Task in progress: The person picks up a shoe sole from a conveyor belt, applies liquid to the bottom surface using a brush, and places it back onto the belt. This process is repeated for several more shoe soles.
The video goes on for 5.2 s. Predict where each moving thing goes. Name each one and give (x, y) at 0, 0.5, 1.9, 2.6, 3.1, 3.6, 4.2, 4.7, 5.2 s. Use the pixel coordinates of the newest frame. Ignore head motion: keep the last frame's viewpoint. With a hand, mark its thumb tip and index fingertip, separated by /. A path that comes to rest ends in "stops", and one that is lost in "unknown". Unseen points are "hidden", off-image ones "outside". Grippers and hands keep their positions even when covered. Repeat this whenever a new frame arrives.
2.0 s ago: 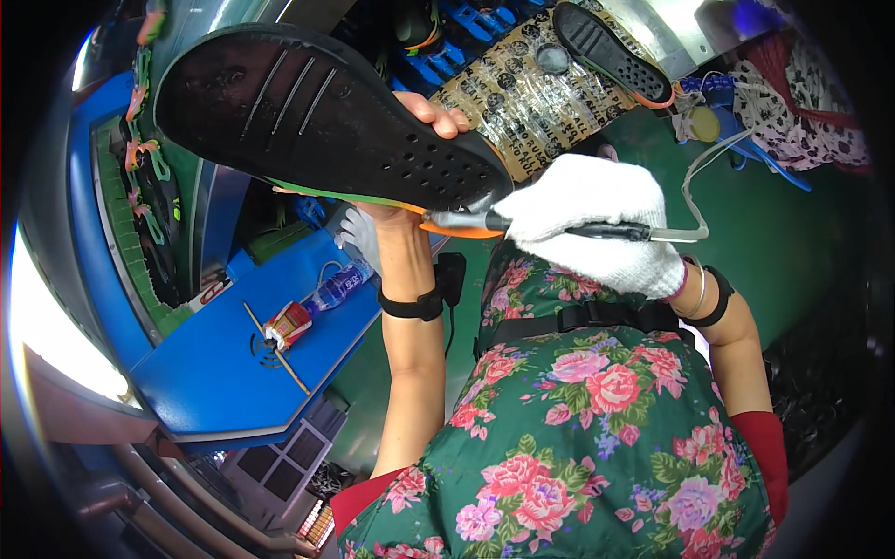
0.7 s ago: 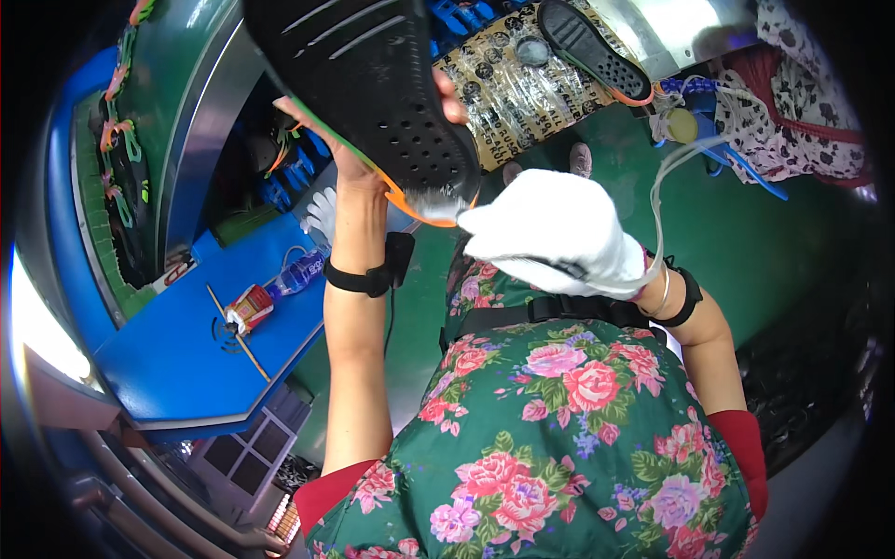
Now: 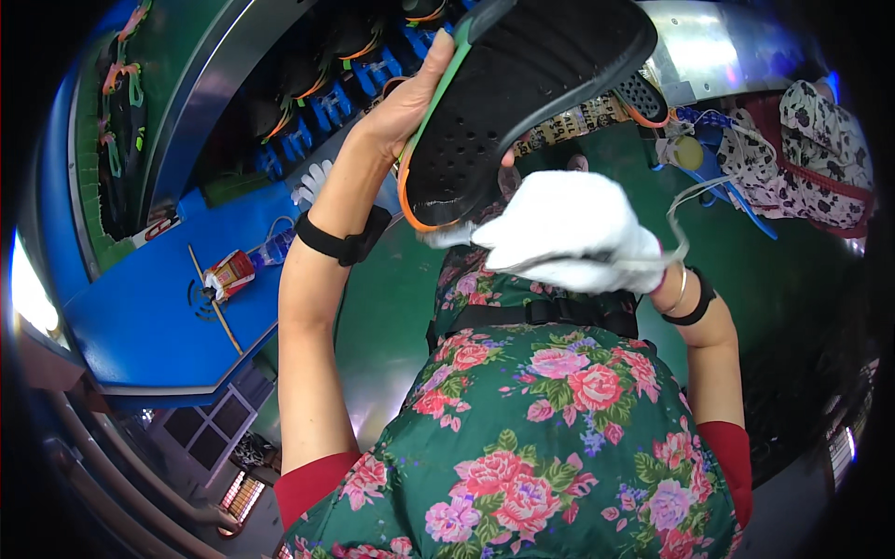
glue brush with feed tube: (524, 247) (578, 114) (522, 133) (522, 154) (522, 209) (528, 212) (530, 205) (540, 42) (546, 112)
black sole with orange-green trim: (503, 91) (470, 106) (465, 80) (382, 50) (381, 53) (430, 47) (469, 64) (443, 87) (156, 75)
left hand: (424, 33)/(511, 66) (429, 91)/(488, 84) (414, 106)/(519, 84) (329, 83)/(455, 9) (319, 78)/outside (335, 60)/(494, 28) (371, 39)/(484, 45) (368, 94)/(478, 69) (144, 132)/(178, 58)
right hand: (510, 265)/(489, 252) (558, 125)/(551, 96) (517, 140)/(490, 106) (504, 177)/(492, 141) (511, 226)/(498, 202) (509, 230)/(490, 218) (523, 228)/(506, 209) (534, 63)/(518, 39) (544, 119)/(539, 94)

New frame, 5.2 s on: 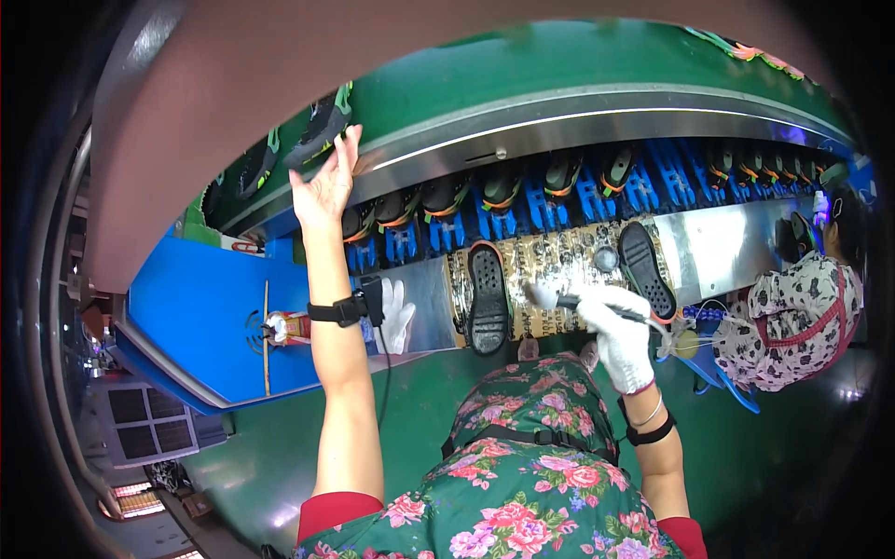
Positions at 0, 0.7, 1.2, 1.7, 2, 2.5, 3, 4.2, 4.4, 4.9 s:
glue brush with feed tube: (587, 306) (638, 325) (629, 304) (578, 285) (616, 275) (589, 279) (571, 283) (582, 330) (586, 335) (583, 342)
black sole with orange-green trim: hidden hidden (428, 155) (517, 274) (534, 290) (557, 284) (525, 271) (529, 243) (523, 238) (522, 225)
left hand: (288, 166)/(347, 131) (497, 4)/(482, 16) (401, 200)/(389, 175) (505, 309)/(519, 269) (476, 263)/(524, 248) (492, 269)/(570, 262) (482, 268)/(548, 267) (478, 248)/(564, 261) (472, 243)/(560, 249) (470, 230)/(557, 241)
right hand: (585, 310)/(586, 293) (634, 325)/(635, 311) (629, 305)/(623, 288) (565, 291)/(561, 263) (615, 285)/(618, 256) (584, 296)/(578, 260) (566, 305)/(559, 274) (564, 351)/(564, 330) (573, 348)/(577, 323) (576, 351)/(579, 331)

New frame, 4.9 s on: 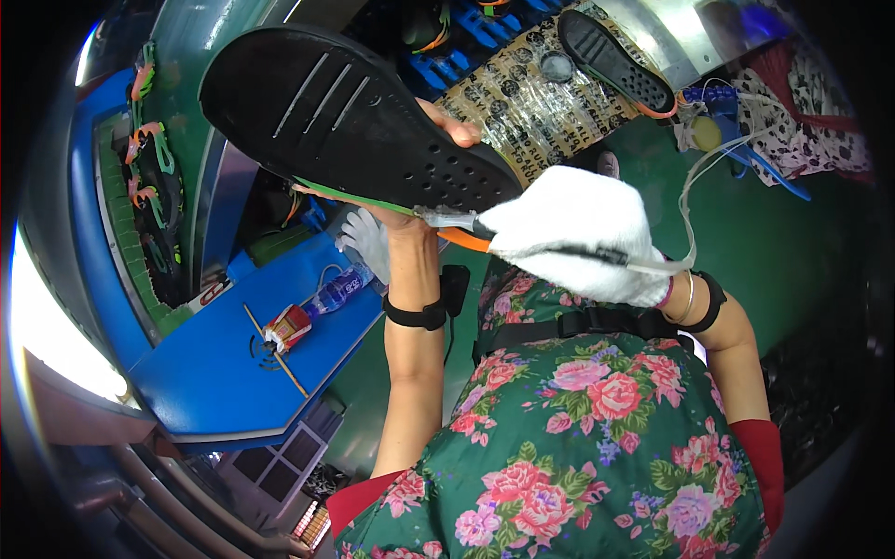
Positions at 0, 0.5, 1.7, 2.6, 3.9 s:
glue brush with feed tube: (520, 238) (530, 226) (567, 207) (559, 263) (550, 217)
black sole with orange-green trim: (361, 133) (340, 131) (371, 115) (347, 67) (372, 95)
left hand: (308, 187)/(422, 115) (292, 177)/(403, 111) (294, 188)/(423, 96) (276, 159)/(439, 73) (272, 157)/(421, 60)
right hand: (520, 249)/(504, 231) (524, 237)/(513, 229) (566, 221)/(561, 202) (551, 287)/(538, 283) (538, 225)/(533, 208)

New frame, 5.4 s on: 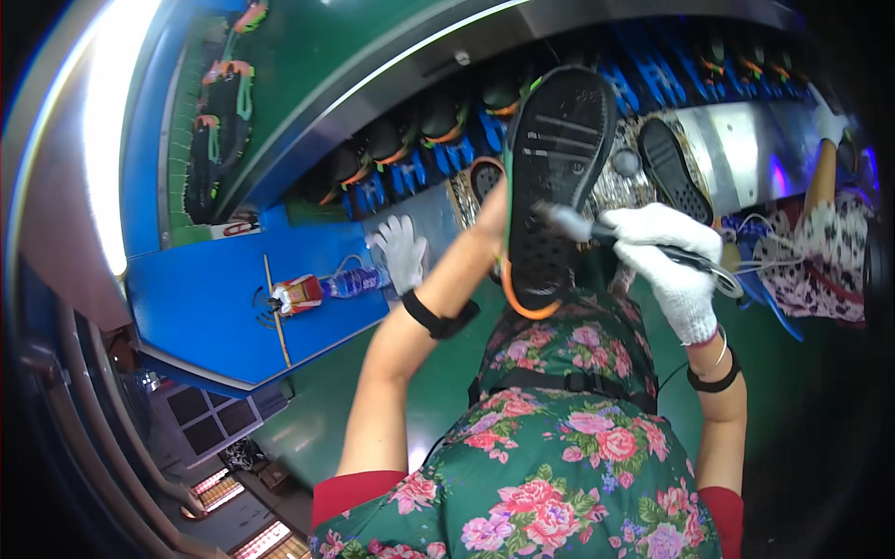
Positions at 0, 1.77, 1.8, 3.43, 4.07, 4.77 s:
glue brush with feed tube: (622, 240) (591, 233) (579, 243) (565, 318) (576, 316) (599, 290)
black sole with orange-green trim: (550, 189) (552, 169) (553, 168) (535, 169) (552, 172) (482, 187)
left hand: (513, 144)/(579, 170) (494, 179)/(594, 163) (493, 175)/(599, 160) (445, 141)/(578, 140) (477, 139)/(558, 152) (414, 200)/(506, 173)
right hand: (616, 250)/(613, 232) (580, 260)/(569, 233) (571, 269)/(556, 244) (563, 333)/(540, 317) (570, 327)/(566, 317) (606, 310)/(599, 288)

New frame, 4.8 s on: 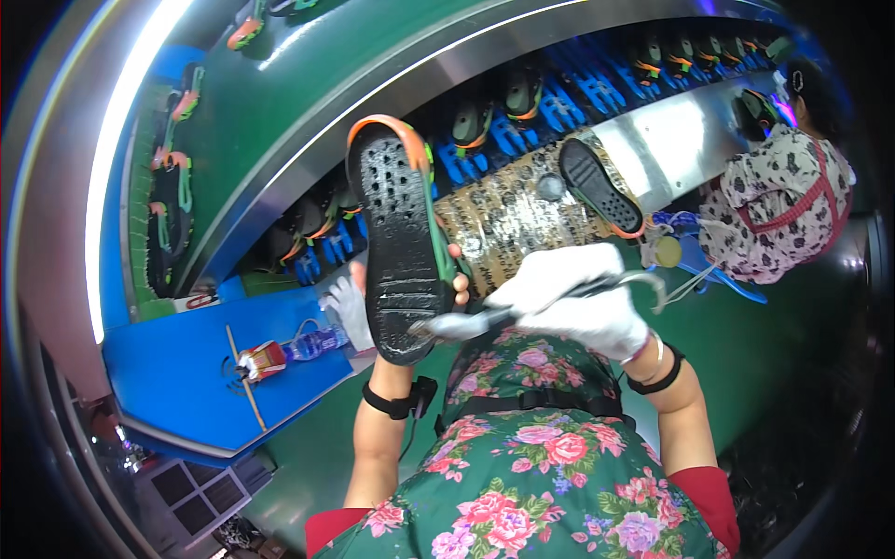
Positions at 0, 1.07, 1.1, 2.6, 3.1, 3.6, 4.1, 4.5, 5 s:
glue brush with feed tube: (517, 310) (539, 267) (539, 267) (580, 244) (498, 246) (494, 270) (509, 256) (498, 266) (507, 291)
black sole with orange-green trim: (401, 240) (192, 168) stops
black sole with orange-green trim: hidden hidden hidden (317, 150) (450, 240) (490, 245) (460, 246) (458, 242) (441, 232)
left hand: (350, 261)/(427, 224) (204, 207)/(180, 229) (210, 198)/(171, 227) (323, 210)/(297, 184) (395, 260)/(450, 215) (405, 251)/(494, 215) (403, 255)/(478, 224) (404, 244)/(485, 219) (375, 240)/(475, 209)
right hand: (528, 327)/(516, 308) (535, 268)/(529, 253) (535, 268)/(529, 252) (587, 247)/(578, 226) (493, 259)/(489, 235) (500, 261)/(491, 240) (494, 280)/(479, 254) (493, 292)/(476, 272) (495, 310)/(482, 287)

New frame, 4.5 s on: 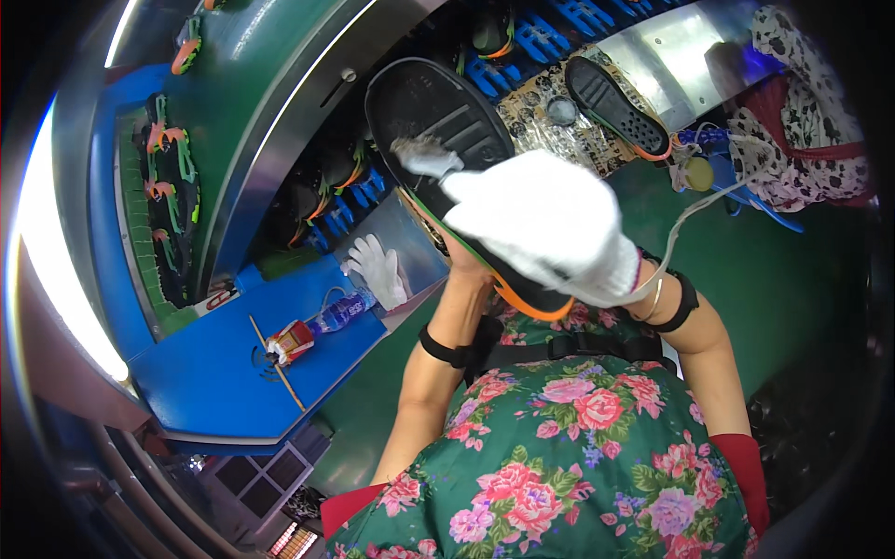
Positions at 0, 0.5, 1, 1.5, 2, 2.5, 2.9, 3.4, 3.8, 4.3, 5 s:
glue brush with feed tube: (489, 207) (509, 234) (501, 265) (520, 254) (534, 241) (535, 248) (526, 272) (531, 263) (546, 262) (551, 277) (569, 249)
black sole with orange-green trim: (461, 189) (439, 181) (407, 160) (388, 159) (370, 157) (362, 146) (368, 141) (384, 139) (389, 138) (395, 139) (442, 132)
left hand: (405, 200)/(487, 160) (372, 202)/(471, 150) (343, 197)/(440, 131) (321, 203)/(430, 132) (313, 196)/(421, 134) (321, 177)/(419, 127) (307, 187)/(413, 113) (314, 187)/(427, 111) (337, 163)/(442, 122) (350, 156)/(447, 125) (333, 152)/(490, 100)
right hand: (490, 238)/(462, 217) (500, 257)/(477, 234) (495, 277)/(471, 260) (514, 273)/(499, 262) (527, 263)/(516, 249) (529, 264)/(518, 250) (510, 287)/(497, 270) (526, 277)/(521, 259) (542, 268)/(536, 251) (545, 289)/(541, 277) (559, 266)/(553, 250)

